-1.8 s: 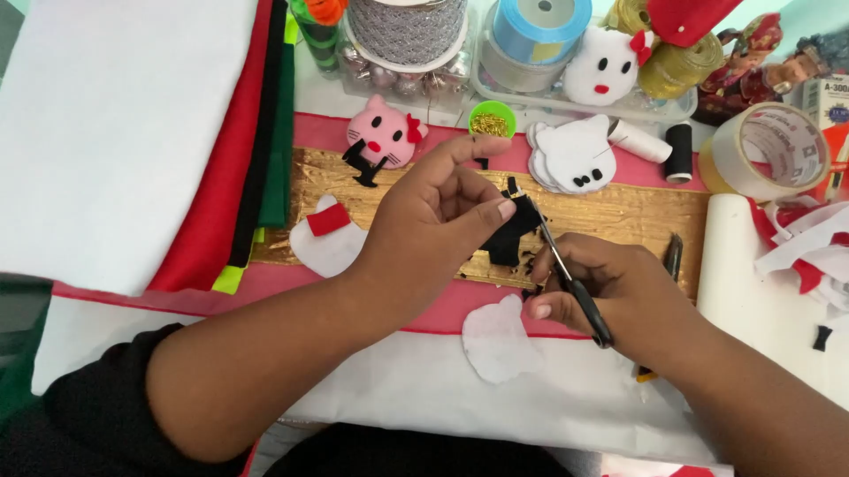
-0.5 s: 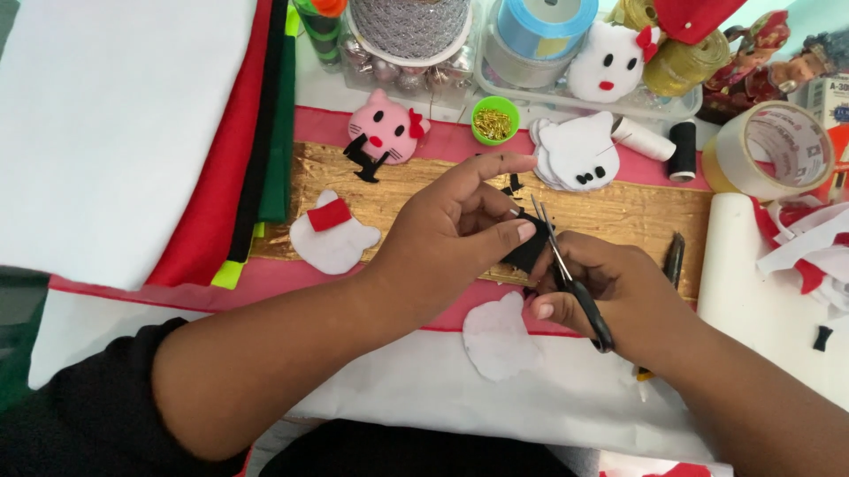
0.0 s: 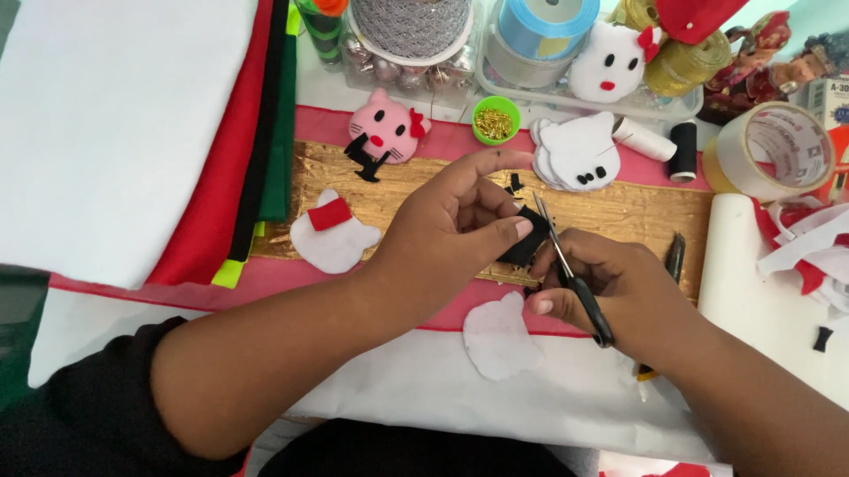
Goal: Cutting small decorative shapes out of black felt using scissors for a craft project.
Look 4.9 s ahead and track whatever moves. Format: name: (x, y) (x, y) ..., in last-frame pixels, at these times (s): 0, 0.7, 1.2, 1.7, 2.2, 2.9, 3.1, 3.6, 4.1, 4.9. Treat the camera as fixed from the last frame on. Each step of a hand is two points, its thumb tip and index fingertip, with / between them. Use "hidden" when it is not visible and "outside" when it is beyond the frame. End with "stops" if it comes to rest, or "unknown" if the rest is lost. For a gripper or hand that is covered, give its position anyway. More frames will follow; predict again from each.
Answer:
black-handled scissors: (569, 278) (565, 283) (563, 290) (556, 303) (568, 284) stops
larger black felt piece: (527, 236) (515, 235) (509, 237) (495, 214) stops
small black felt cutout: hidden hidden hidden hidden (540, 203) (540, 205) (541, 210) (541, 212) (539, 210) (539, 220)
left hand: (522, 226)/(530, 162) (515, 209)/(520, 151) (517, 199)/(528, 142) (522, 214)/(544, 162) (504, 172)/(504, 125) (518, 229)/(510, 242) (520, 234)/(513, 246) (517, 235)/(510, 250) (526, 232)/(506, 249) (531, 245)/(513, 264)
right hand: (528, 301)/(538, 282) (523, 311)/(537, 292) (524, 320)/(537, 303) (517, 338)/(534, 318) (524, 313)/(538, 294) stops

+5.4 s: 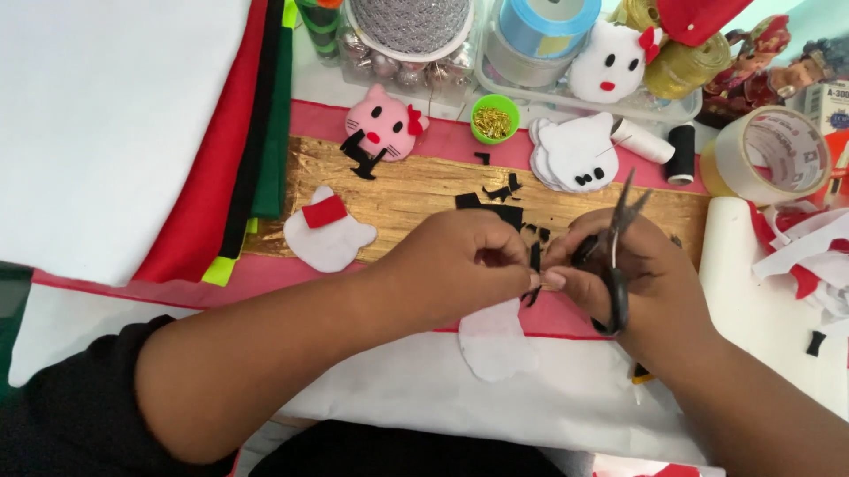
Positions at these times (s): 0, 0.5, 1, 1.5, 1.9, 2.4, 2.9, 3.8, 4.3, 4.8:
black-handled scissors: (610, 252) (633, 250) (640, 247) (562, 284) stops
small black felt cutout: (536, 258) (551, 274) (555, 267) (544, 209) (550, 218) (550, 218) (548, 217) (534, 223) (537, 225) (539, 232)
left hand: (529, 277)/(510, 289) (536, 304)/(535, 302) (532, 286)/(535, 297) (527, 236)/(522, 249) (532, 247)/(526, 264) (531, 243)/(527, 259) (527, 244)/(528, 262) (510, 229)/(510, 236) (513, 221)/(515, 233) (521, 234)/(526, 241)
right hand: (547, 277)/(563, 256) (563, 266)/(592, 241) (572, 257)/(598, 236) (522, 311)/(534, 291) (522, 311)/(534, 293) (523, 311)/(535, 293) (522, 309)/(536, 292) (517, 310)/(533, 293) stops

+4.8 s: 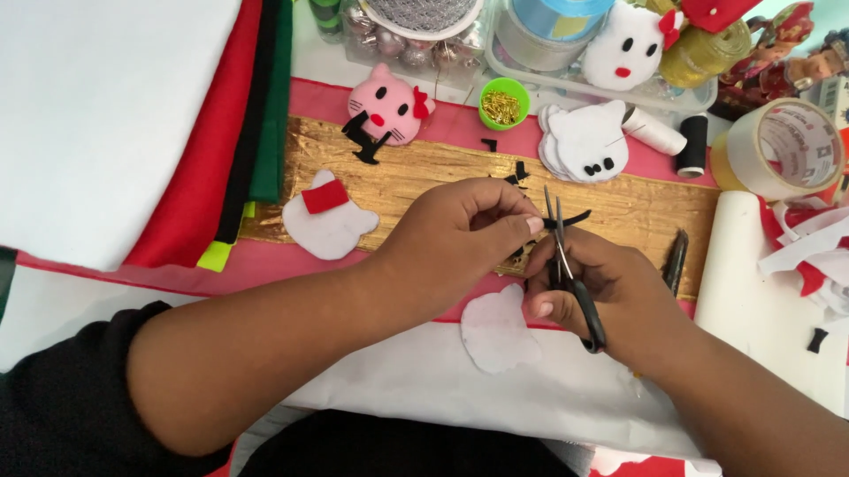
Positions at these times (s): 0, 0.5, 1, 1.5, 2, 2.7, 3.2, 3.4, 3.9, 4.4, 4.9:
black-handled scissors: (568, 274) (569, 274) (567, 272) (564, 274) (562, 279) (567, 276) (565, 278) (565, 277) (564, 276) (579, 265) (617, 254)
small black felt cutout: (550, 223) (551, 222) (545, 220) (538, 220) (530, 214) (540, 215) (538, 218) (536, 217) (536, 219) (540, 221) (549, 259)
left hand: (531, 224)/(536, 232) (528, 225)/(531, 232) (525, 221)/(526, 231) (519, 215)/(516, 230) (514, 222)/(511, 239) (529, 220)/(526, 227) (518, 230)/(518, 247) (518, 231)/(519, 245) (517, 231)/(517, 245) (523, 228)/(522, 243) (535, 265)/(533, 279)
right hand: (525, 302)/(535, 283) (527, 300)/(536, 281) (525, 299)/(536, 282) (522, 305)/(537, 285) (520, 309)/(533, 287) (527, 301)/(537, 286) (527, 307)/(535, 288) (525, 307)/(534, 289) (523, 308)/(536, 288) (532, 290)/(546, 274) (557, 273)/(575, 248)

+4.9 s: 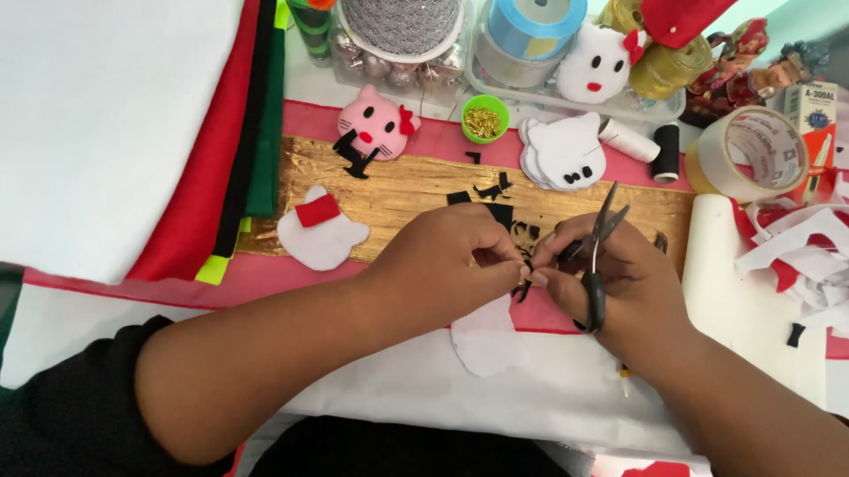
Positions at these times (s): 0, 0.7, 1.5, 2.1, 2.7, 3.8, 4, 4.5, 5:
black-handled scissors: (592, 258) (607, 258) (606, 256) (595, 258) (599, 255) (577, 260) (575, 259) (571, 259) (562, 266)
small black felt cutout: (528, 265) (538, 263) (533, 261) (530, 259) (533, 231) (531, 244) (530, 243) (530, 243) (522, 221)
left hand: (515, 271)/(514, 284) (528, 270)/(527, 269) (521, 257)/(512, 269) (515, 264)/(514, 273) (517, 233)/(513, 237) (518, 242)/(514, 246) (517, 242)/(515, 244) (516, 240)/(515, 242) (508, 216)/(504, 228)
right hand: (537, 278)/(553, 254) (546, 272)/(565, 251) (547, 268)/(564, 246) (553, 268)/(560, 251) (561, 270)/(570, 241) (528, 280)/(541, 256) (528, 280)/(540, 259) (524, 282)/(536, 261) (517, 289)/(526, 259)

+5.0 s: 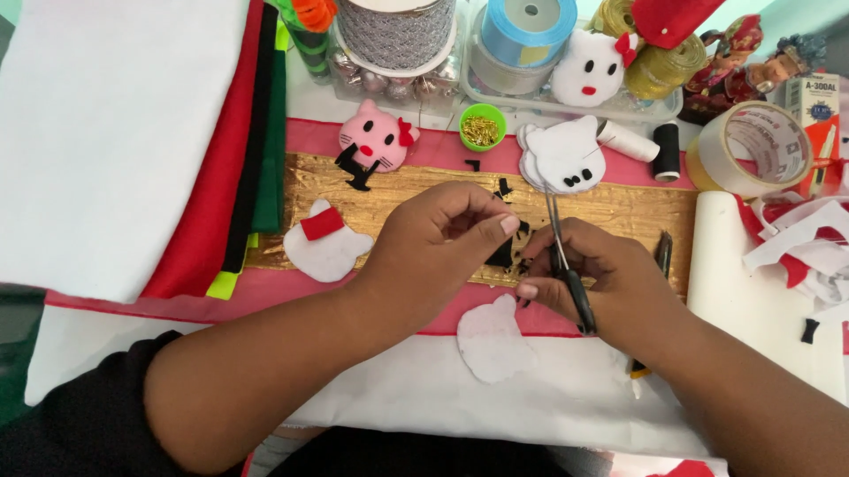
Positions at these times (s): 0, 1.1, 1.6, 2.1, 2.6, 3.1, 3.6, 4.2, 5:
black-handled scissors: (565, 268) (565, 287) (566, 286) (567, 284) (564, 282) (563, 275) (570, 282) (567, 281) (562, 278)
left hand: (507, 220)/(504, 232) (519, 234)/(516, 245) (517, 234)/(514, 245) (515, 232)/(507, 247) stops
right hand: (521, 292)/(529, 262) (533, 320)/(533, 297) (532, 319)/(534, 300) (534, 319)/(535, 300) (531, 316)/(533, 299) (530, 307)/(530, 287) stops

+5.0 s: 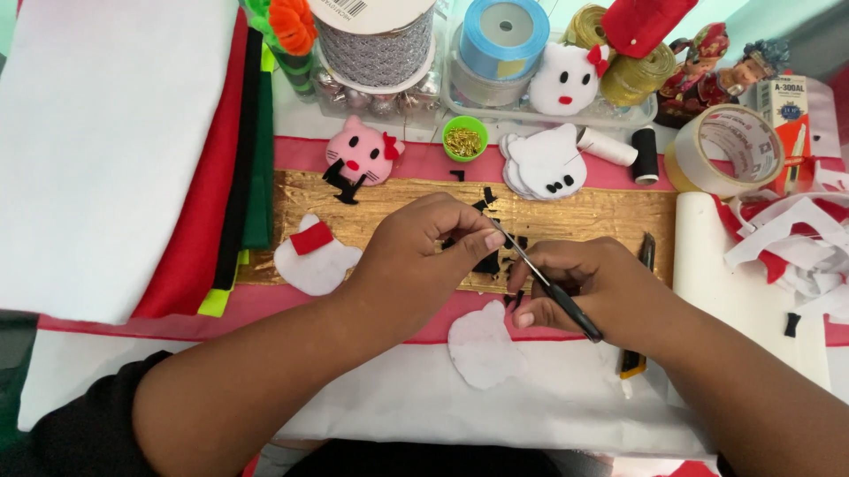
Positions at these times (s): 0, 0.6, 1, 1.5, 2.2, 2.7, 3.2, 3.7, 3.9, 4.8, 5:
black-handled scissors: (545, 282) (547, 284) (547, 282) (552, 283) (549, 284) (549, 280) (587, 256) (592, 247) (599, 242) (593, 240) (573, 263)
small black felt cutout: (503, 233) (502, 231) (502, 231) (504, 232) (504, 234) (505, 234) (517, 256) (529, 265) (533, 263) (531, 260) (521, 275)
left hand: (494, 235)/(488, 249) (493, 231)/(488, 246) (492, 231)/(488, 247) (495, 233)/(491, 248) (494, 233)/(487, 248) (493, 230)/(489, 244) (504, 252)/(498, 254) (490, 237)/(499, 240) (497, 241)/(503, 237) (506, 250)/(502, 263) (516, 282)/(509, 295)
right hand: (513, 317)/(516, 296) (517, 320)/(518, 297) (517, 316)/(517, 293) (520, 322)/(520, 295) (518, 320)/(520, 298) (517, 312)/(516, 291) (531, 282)/(544, 255) (535, 273)/(555, 246) (540, 271)/(560, 241) (537, 266)/(557, 240) (526, 283)/(538, 262)

